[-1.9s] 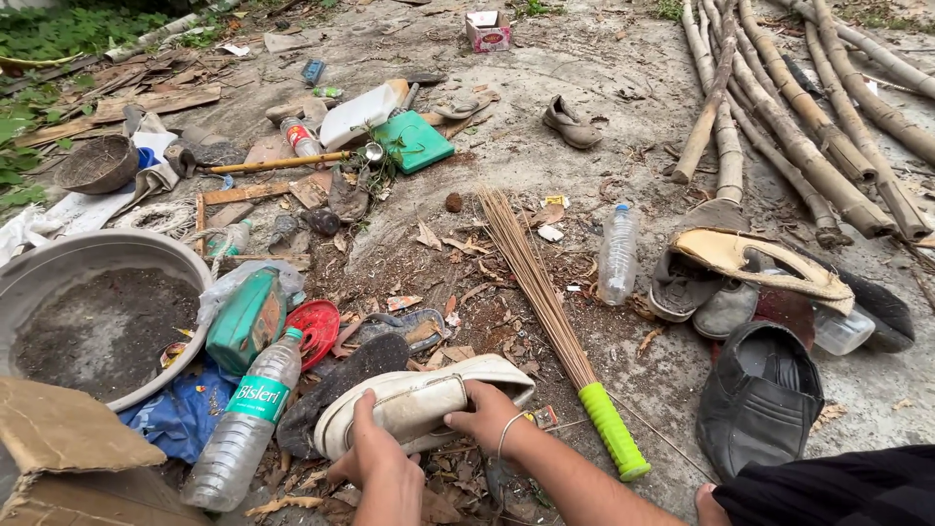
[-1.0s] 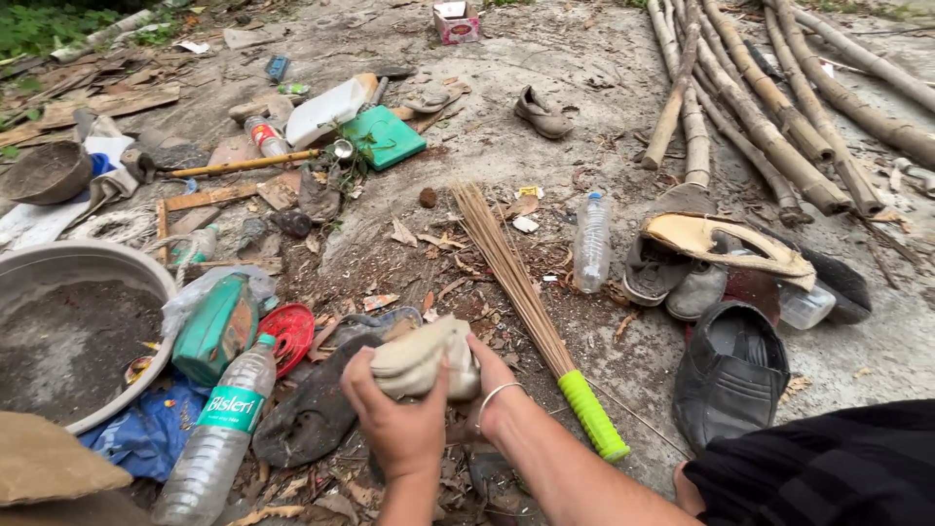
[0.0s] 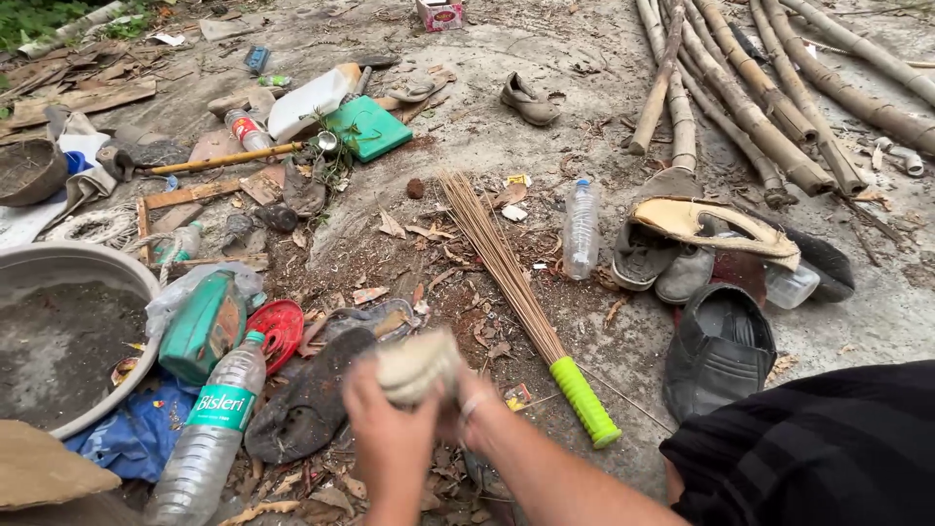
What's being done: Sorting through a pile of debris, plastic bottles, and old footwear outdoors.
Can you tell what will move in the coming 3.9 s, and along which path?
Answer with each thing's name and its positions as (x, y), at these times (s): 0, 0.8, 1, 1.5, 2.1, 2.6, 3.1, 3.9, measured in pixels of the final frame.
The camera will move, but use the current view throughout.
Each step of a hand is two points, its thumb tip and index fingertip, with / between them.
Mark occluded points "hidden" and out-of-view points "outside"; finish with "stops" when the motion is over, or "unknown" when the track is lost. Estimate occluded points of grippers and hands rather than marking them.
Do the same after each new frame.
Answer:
white loafer shoe: (419, 373) (440, 398) (420, 338) (456, 424) (419, 437) (446, 424) (423, 420) (429, 347)
cream rubber shoe sole: (413, 354) (427, 373) (403, 316) (445, 388) (436, 381) (496, 328) (510, 333) (466, 320)
left hand: (436, 385)/(361, 360) (412, 394)/(379, 400) (404, 341)/(363, 326) (424, 426)/(401, 394) (422, 417)/(363, 363) (415, 443)/(371, 399) (382, 432)/(340, 413) (470, 403)/(421, 399)
right hand: (464, 361)/(433, 376) (480, 381)/(470, 386) (463, 334)/(445, 345) (488, 396)/(478, 415) (438, 427)/(443, 364) (501, 314)/(509, 317) (529, 309)/(528, 323) (468, 320)/(484, 328)

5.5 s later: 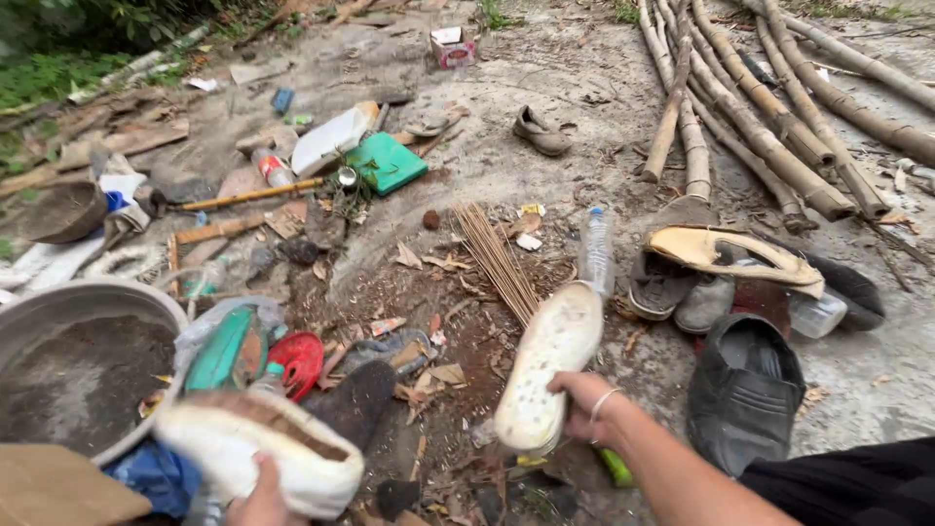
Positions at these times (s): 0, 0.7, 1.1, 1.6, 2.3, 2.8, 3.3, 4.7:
white loafer shoe: hidden (354, 445) (353, 451) (341, 459) (362, 424) (420, 428) (431, 409) (436, 410)
cream rubber shoe sole: (549, 365) (481, 429) (476, 424) (475, 474) (486, 414) (517, 484) stops
right hand: (547, 388)/(534, 381) (491, 450)/(491, 444) (518, 463)/(519, 442) (502, 518)/(492, 474) (496, 482)/(503, 427) (434, 442)/(432, 433) (445, 426)/(446, 400) (467, 401)/(452, 408)

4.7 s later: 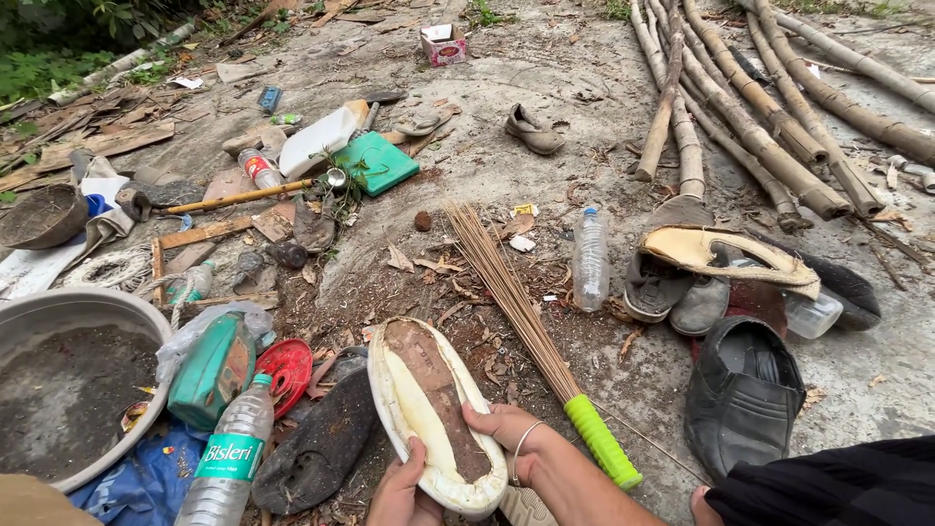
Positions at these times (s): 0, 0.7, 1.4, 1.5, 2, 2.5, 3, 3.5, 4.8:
white loafer shoe: (434, 416) (459, 404) (444, 425) (446, 422) (435, 426) (430, 426) (435, 423) (437, 423) (474, 449)
left hand: (415, 438)/(435, 427) (466, 427)/(463, 408) (457, 457)/(413, 436) (454, 457)/(414, 431) (435, 453)/(382, 444) (436, 446)/(400, 434) (473, 445)/(427, 463) (446, 445)/(442, 466) (489, 481)/(474, 486)
right hand: (465, 406)/(450, 414) (462, 405)/(455, 411) (475, 430)/(480, 429) (476, 434)/(477, 433) (471, 461)/(477, 406) (447, 432)/(448, 432) (454, 417)/(453, 437) (446, 438)/(441, 434) (525, 418)/(527, 412)

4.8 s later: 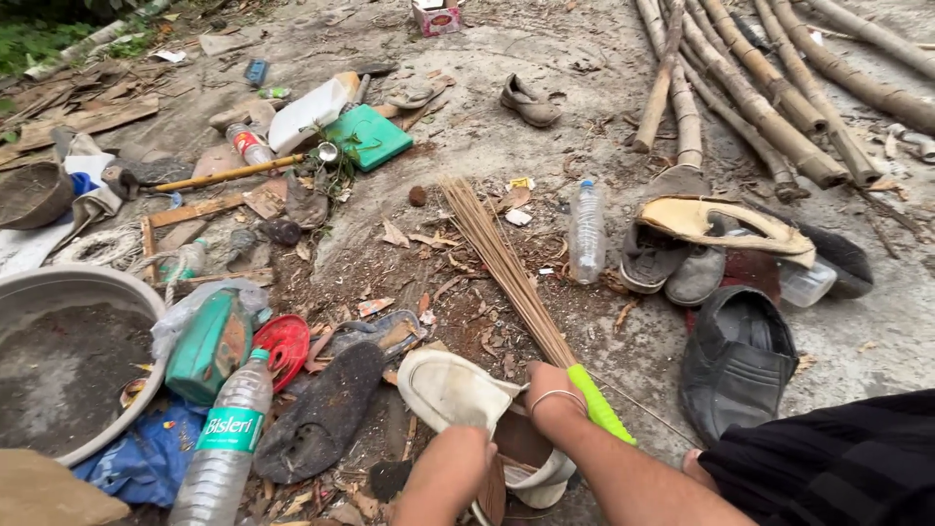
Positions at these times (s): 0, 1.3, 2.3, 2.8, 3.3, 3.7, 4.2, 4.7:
white loafer shoe: (479, 419) (403, 405) (404, 433) (402, 429) (438, 431) (453, 447) (437, 454) (397, 495)
beige shoe insole: (489, 489) (480, 454) hidden hidden hidden hidden hidden hidden
left hand: (494, 448)/(479, 453) (351, 352)/(325, 433) (371, 383)/(331, 469) (414, 392)/(345, 442) (465, 486)/(437, 393) (470, 473)/(451, 399) (415, 431)/(424, 412) (365, 443)/(371, 432)
right hand: (529, 390)/(531, 384) (430, 410)/(437, 404) (449, 440)/(448, 432) (447, 433)/(447, 425) (465, 443)/(457, 432) (476, 451)/(470, 436) (456, 467)/(455, 463) (419, 511)/(417, 501)

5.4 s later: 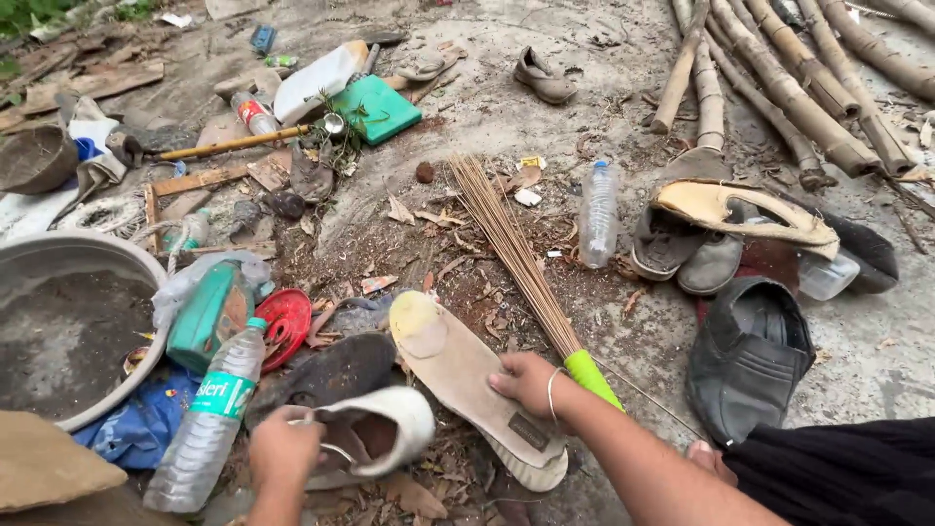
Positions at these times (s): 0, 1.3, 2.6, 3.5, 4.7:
beige shoe insole: (475, 380) (358, 434) (403, 422) (437, 437) (470, 396)
brown heel pad: hidden (478, 413) (484, 381) stops
left hand: (317, 424)/(309, 417) (351, 412)/(380, 397) (373, 397)/(392, 391) (392, 396)/(393, 393) (366, 400)/(373, 402)
right hand: (487, 382)/(488, 389) (478, 387)/(473, 378) (416, 403)/(428, 419) (466, 466)/(465, 457) (497, 388)/(492, 375)

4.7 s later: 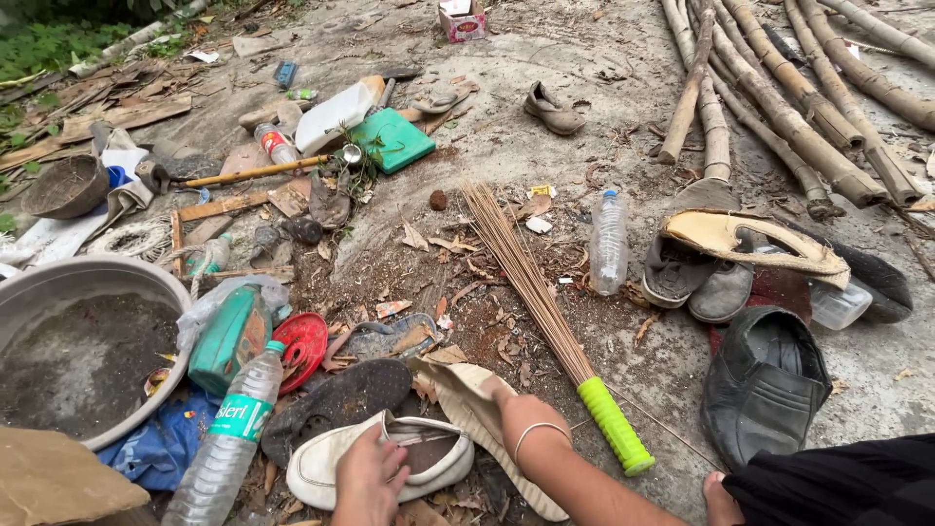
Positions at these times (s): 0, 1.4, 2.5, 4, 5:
cream rubber shoe sole: (500, 435) (500, 435) (500, 435) (487, 399) (451, 377)
beige shoe insole: (475, 424) outside (17, 484) (17, 484) hidden
left hand: (370, 428)/(378, 429) outside (404, 434)/(418, 439) (440, 428)/(447, 434) (459, 403)/(452, 391)
right hand: (503, 417)/(498, 404) (141, 514)/(145, 510) (504, 416)/(510, 420) (524, 439)/(525, 420) (491, 407)/(514, 386)

